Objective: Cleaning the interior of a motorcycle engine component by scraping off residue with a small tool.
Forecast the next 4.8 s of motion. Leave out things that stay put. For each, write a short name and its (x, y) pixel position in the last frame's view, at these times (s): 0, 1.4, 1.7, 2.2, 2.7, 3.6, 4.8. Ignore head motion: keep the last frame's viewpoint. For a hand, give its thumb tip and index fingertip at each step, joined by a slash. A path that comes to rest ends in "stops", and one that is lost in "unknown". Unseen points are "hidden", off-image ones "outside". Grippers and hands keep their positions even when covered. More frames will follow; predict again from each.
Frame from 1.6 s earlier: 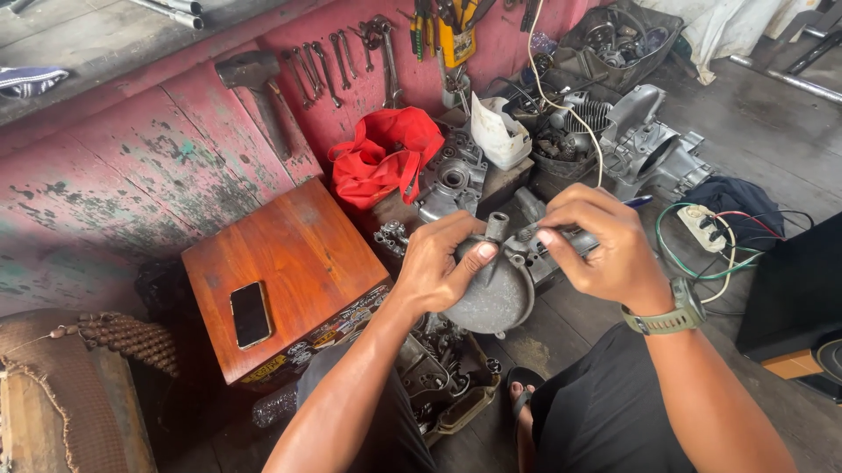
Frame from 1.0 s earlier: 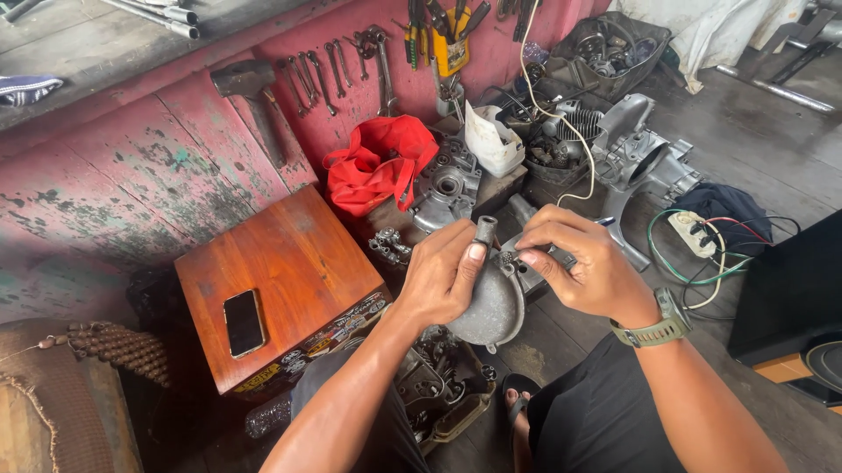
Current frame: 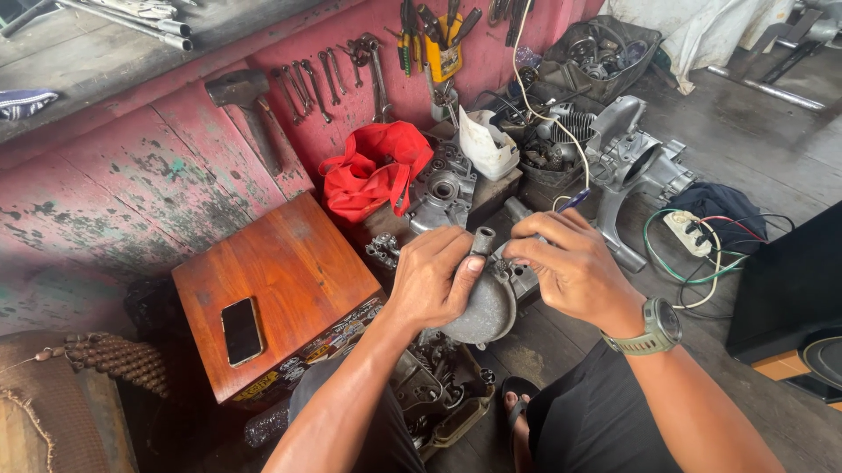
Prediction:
small blue-handled scraping tool: (547, 225) (552, 208) (544, 213) (548, 212) (554, 203) (553, 206) (538, 217)

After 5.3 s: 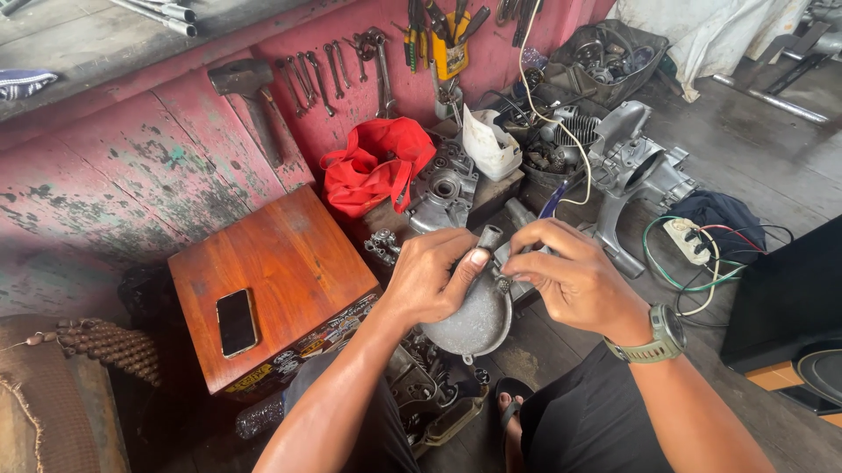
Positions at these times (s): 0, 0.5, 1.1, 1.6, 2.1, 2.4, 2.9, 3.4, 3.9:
small blue-handled scraping tool: (542, 218) (554, 212) (554, 213) (561, 210) (546, 218) (555, 210) (562, 209) (552, 211) (552, 211)
right hand: (517, 263)/(503, 274) (520, 257)/(507, 265) (524, 255)/(508, 264) (524, 253)/(517, 258) (516, 256)/(510, 267) (521, 249)/(510, 260) stops

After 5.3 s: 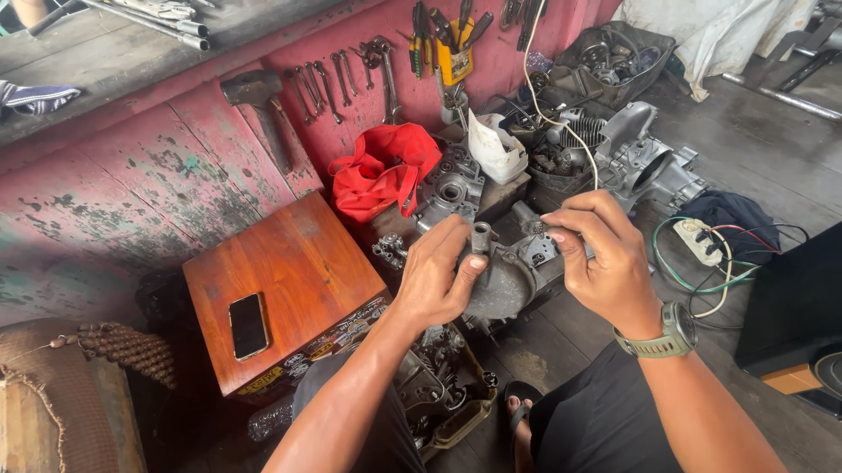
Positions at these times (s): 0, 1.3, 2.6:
round gray metal engine cover: (495, 277) (499, 243) (500, 235)
small blue-handled scraping tool: (542, 223) (523, 242) (530, 242)
left hand: (480, 253)/(477, 248) (502, 264)/(493, 231) (492, 265)/(487, 239)
right hand: (556, 224)/(543, 226) (531, 246)/(530, 246) (537, 255)/(546, 255)

